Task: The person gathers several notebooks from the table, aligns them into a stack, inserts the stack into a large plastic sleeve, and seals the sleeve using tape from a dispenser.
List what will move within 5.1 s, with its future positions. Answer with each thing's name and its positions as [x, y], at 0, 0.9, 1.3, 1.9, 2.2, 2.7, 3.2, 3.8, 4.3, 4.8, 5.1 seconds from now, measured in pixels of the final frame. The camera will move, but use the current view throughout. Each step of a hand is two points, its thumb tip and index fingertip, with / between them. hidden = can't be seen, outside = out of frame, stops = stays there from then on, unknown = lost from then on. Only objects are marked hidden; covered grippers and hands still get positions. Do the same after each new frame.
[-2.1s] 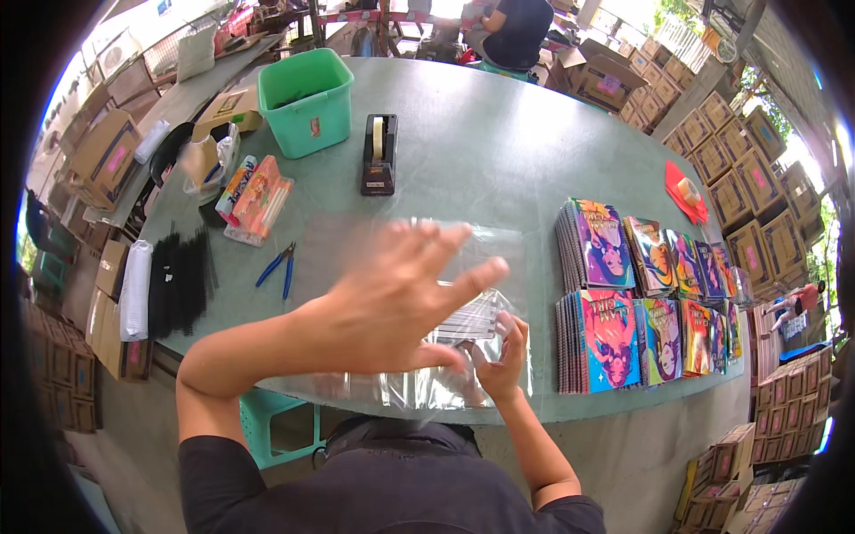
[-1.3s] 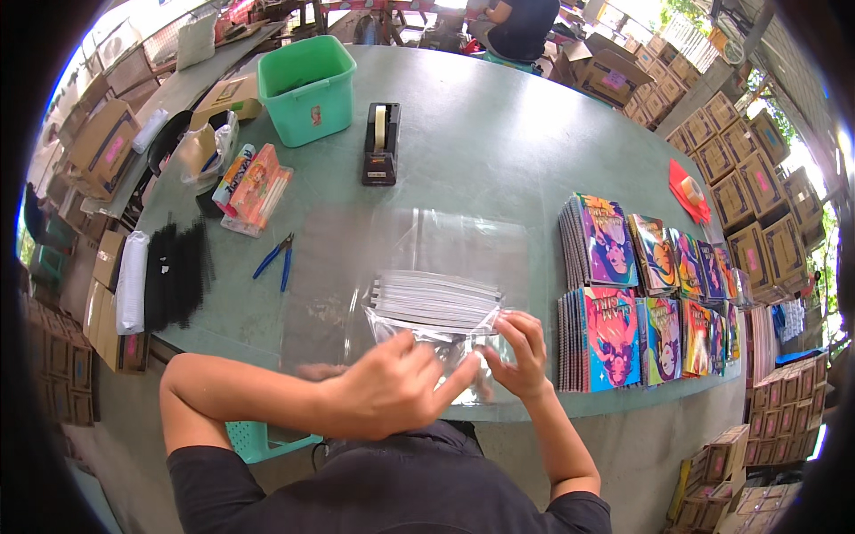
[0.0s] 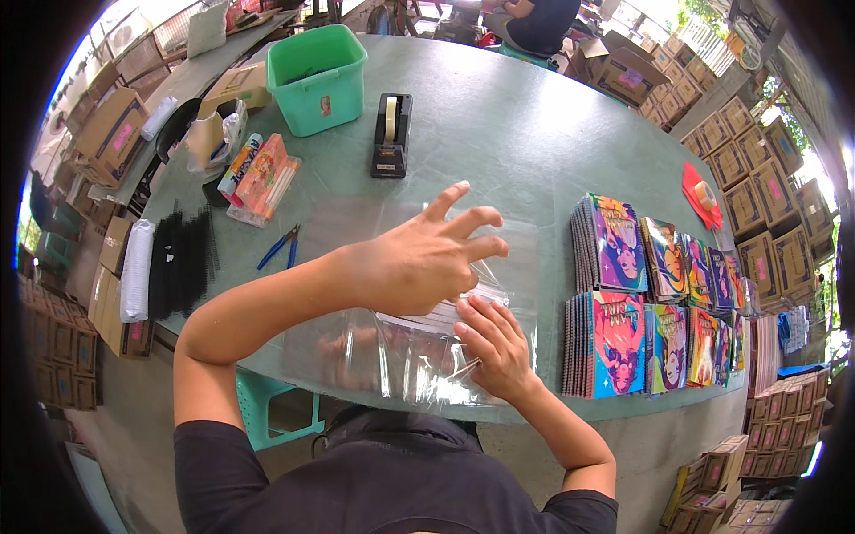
plastic-wrapped bundle of spiral notebooks: [436, 312] [437, 299] [434, 293] [444, 301] [440, 297] [432, 298] [434, 315] [436, 292] [423, 339] [572, 395] [758, 340]
left hand: [451, 297]/[451, 291] [399, 315]/[409, 303] [438, 323]/[420, 236] [424, 305]/[436, 280] [424, 335]/[428, 321] [427, 343]/[438, 340] [394, 126]/[390, 137] [351, 267]/[360, 286] [375, 358]/[376, 356] [573, 531]/[597, 456] [679, 444]/[694, 409]
right hand: [470, 345]/[446, 324] [450, 346]/[448, 319] [444, 328]/[457, 310] [464, 301]/[459, 288] [471, 334]/[457, 312] [463, 334]/[435, 303] [470, 344]/[435, 314] [463, 320]/[437, 292] [465, 374]/[454, 364] [596, 392]/[558, 392] [750, 346]/[746, 324]

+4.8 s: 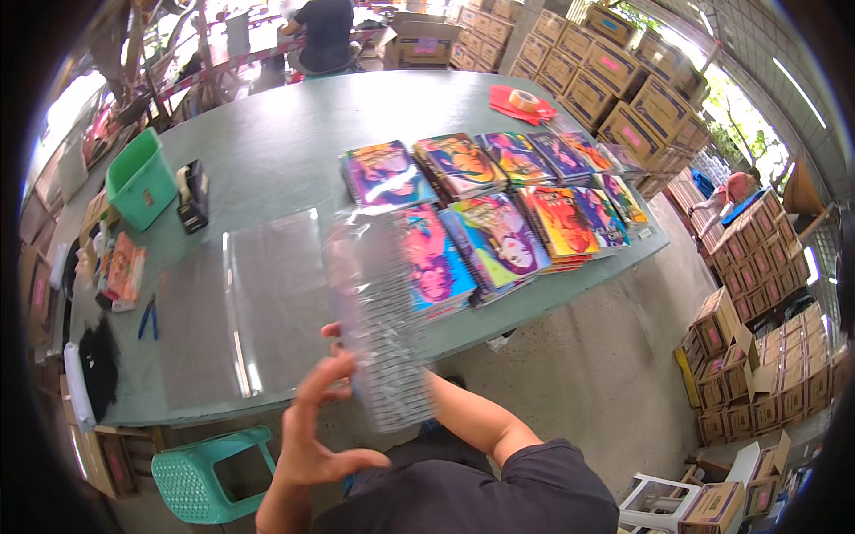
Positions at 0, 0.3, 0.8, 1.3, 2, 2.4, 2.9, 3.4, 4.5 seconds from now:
plastic-wrapped bundle of spiral notebooks: [381, 327] [617, 180] [620, 156] [606, 155] [625, 150] stops
stack of blue and pink spiral notebooks: hidden hidden hidden hidden [454, 148] [549, 220] [544, 207] [553, 202] [619, 203]
left hand: [390, 469]/[332, 357] [544, 321]/[539, 273] [595, 236]/[585, 216] [582, 233]/[574, 218] [485, 169]/[469, 161] [426, 174]/[399, 175] [515, 215]/[512, 196] [541, 186]/[521, 167] [579, 246]/[558, 217]
right hand: [380, 309]/[333, 323] [617, 187]/[595, 168] [632, 157]/[636, 169] [616, 157]/[612, 161] [546, 162]/[526, 172] [566, 217]/[557, 212] [568, 201]/[554, 205] [578, 199]/[565, 212] [636, 199]/[624, 193]

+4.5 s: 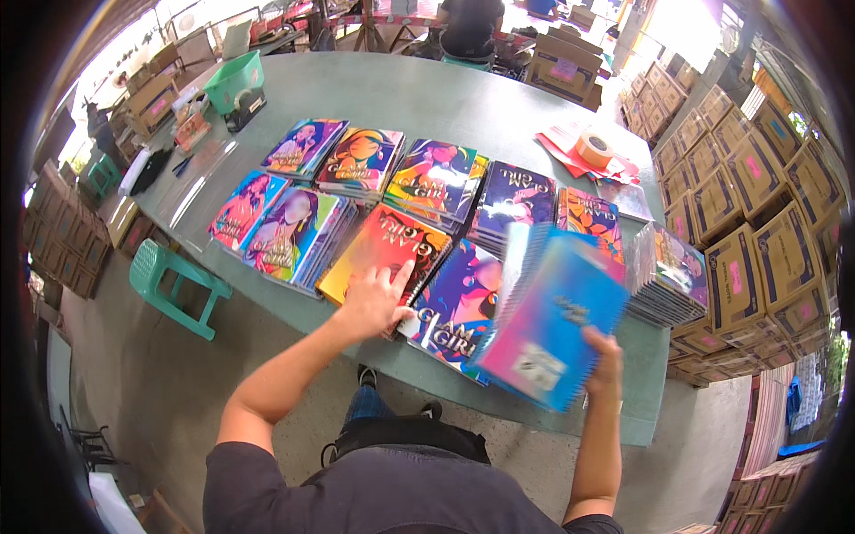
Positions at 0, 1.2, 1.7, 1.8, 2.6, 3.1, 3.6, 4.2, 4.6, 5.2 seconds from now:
stack of blue and pink spiral notebooks: [550, 318] [607, 360] [602, 378] [607, 379] [602, 375] [603, 369] [597, 368] [591, 373] [612, 362] [352, 358]
left hand: [415, 317]/[408, 263] [594, 365]/[585, 340] [538, 184]/[544, 164] [570, 172]/[569, 149] [629, 167]/[619, 176] [439, 282]/[418, 264] [456, 277]/[429, 242] [548, 308]/[532, 249] [652, 356]/[666, 335] [284, 313]/[305, 274]
right hand: [583, 332]/[581, 313] [648, 384]/[628, 371] [637, 385]/[623, 376] [646, 384]/[629, 373] [637, 382]/[627, 369] [631, 396]/[616, 371] [625, 396]/[609, 376] [623, 382]/[615, 366] [659, 382]/[628, 368] [417, 371]/[408, 343]

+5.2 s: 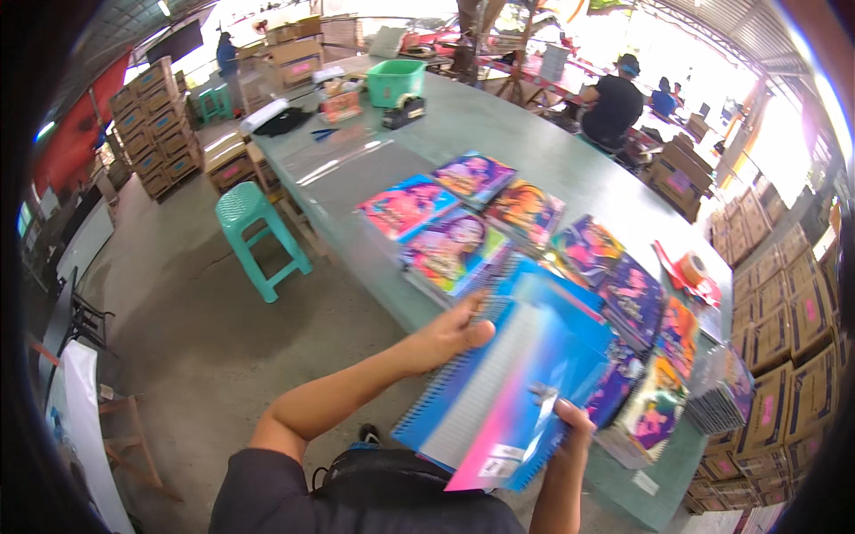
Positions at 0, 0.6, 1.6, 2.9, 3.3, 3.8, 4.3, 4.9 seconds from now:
stack of blue and pink spiral notebooks: [510, 380] [263, 287] [337, 134] [357, 160] [356, 156] stops
left hand: [494, 322]/[490, 294] [251, 280]/[253, 279] [319, 151]/[341, 133] [326, 168]/[343, 175] [327, 167]/[341, 175] [334, 156]/[338, 172] [334, 138]/[338, 132] [323, 186]/[328, 182]
right hand: [559, 407]/[547, 383] [281, 278]/[281, 300] [324, 140]/[369, 138] [350, 170]/[360, 192] [350, 165]/[357, 192] [386, 198]/[406, 195] [388, 206]/[403, 202] [377, 183]/[381, 193]

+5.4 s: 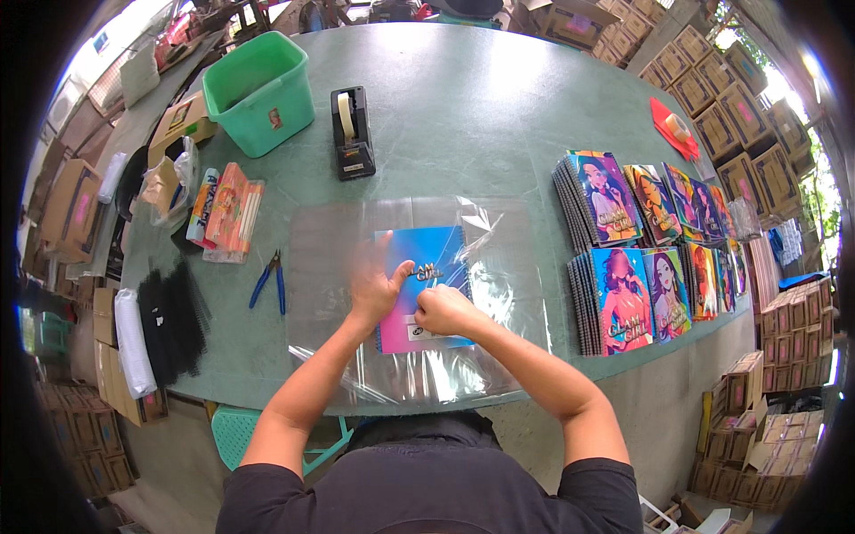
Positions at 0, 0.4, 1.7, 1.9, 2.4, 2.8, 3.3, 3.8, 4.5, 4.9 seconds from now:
stack of blue and pink spiral notebooks: [423, 288] [423, 288] [423, 288] [423, 288] [423, 288] [423, 288] [423, 288] [420, 289] [450, 298] [450, 301]
clear plastic wrapping sheet: [427, 299] [426, 296] [408, 297] [411, 299] [417, 300] [412, 296] [416, 295] [419, 295] [448, 293] [448, 295]
left hand: [410, 265]/[383, 234] [474, 246]/[489, 207] [346, 298]/[344, 308] [401, 292]/[395, 301] [439, 317]/[428, 317] [326, 152]/[323, 154] [354, 183]/[345, 192] [419, 273]/[390, 249] [403, 344]/[416, 268] [403, 335]/[363, 283]
right hand: [422, 314]/[431, 315] [415, 320]/[425, 315] [439, 337]/[423, 260] [437, 337]/[422, 261] [430, 333]/[421, 279] [434, 321]/[436, 303] [436, 315]/[446, 238] [436, 304]/[461, 232] [493, 348]/[484, 268] [477, 345]/[525, 293]

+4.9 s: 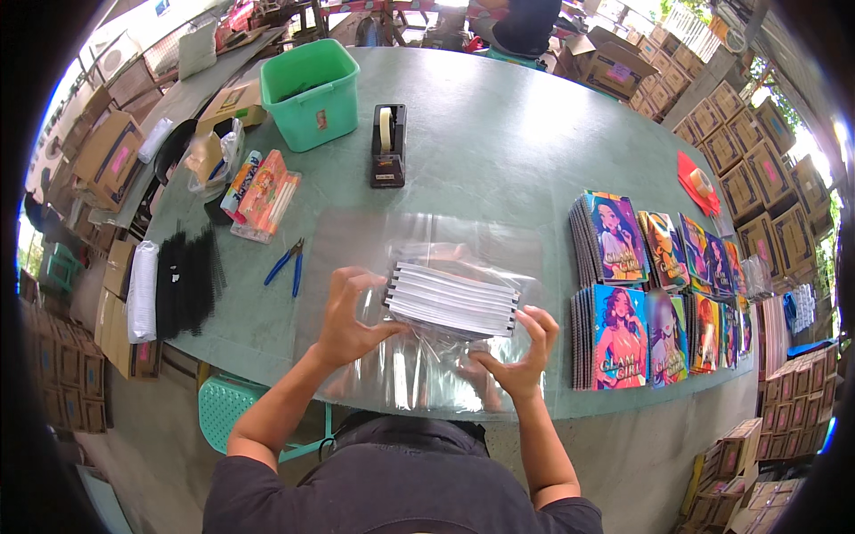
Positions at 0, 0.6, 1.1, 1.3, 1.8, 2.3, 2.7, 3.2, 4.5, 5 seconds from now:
stack of blue and pink spiral notebooks: [453, 302] [449, 302] [454, 298] [450, 296] [450, 310] [453, 295] [457, 296] [452, 281] [450, 316] [458, 317]
clear plastic wrapping sheet: [453, 302] [448, 303] [454, 299] [450, 297] [451, 311] [454, 297] [458, 298] [453, 282] [449, 310] [458, 311]
left hand: [405, 328]/[378, 271] [377, 344]/[384, 307] [429, 322]/[431, 304] [424, 311]/[424, 277] [411, 324]/[438, 313] [386, 163]/[378, 156] [389, 172]/[390, 180] [449, 316]/[445, 329] [363, 262]/[379, 239] [419, 323]/[429, 293]
right hand: [472, 354]/[525, 311] [482, 344]/[469, 314] [466, 332]/[467, 310] [476, 317]/[489, 283] [467, 353]/[456, 314] [470, 326]/[461, 307] [470, 327]/[464, 308] [468, 313]/[463, 291] [584, 291]/[559, 270] [469, 357]/[486, 353]

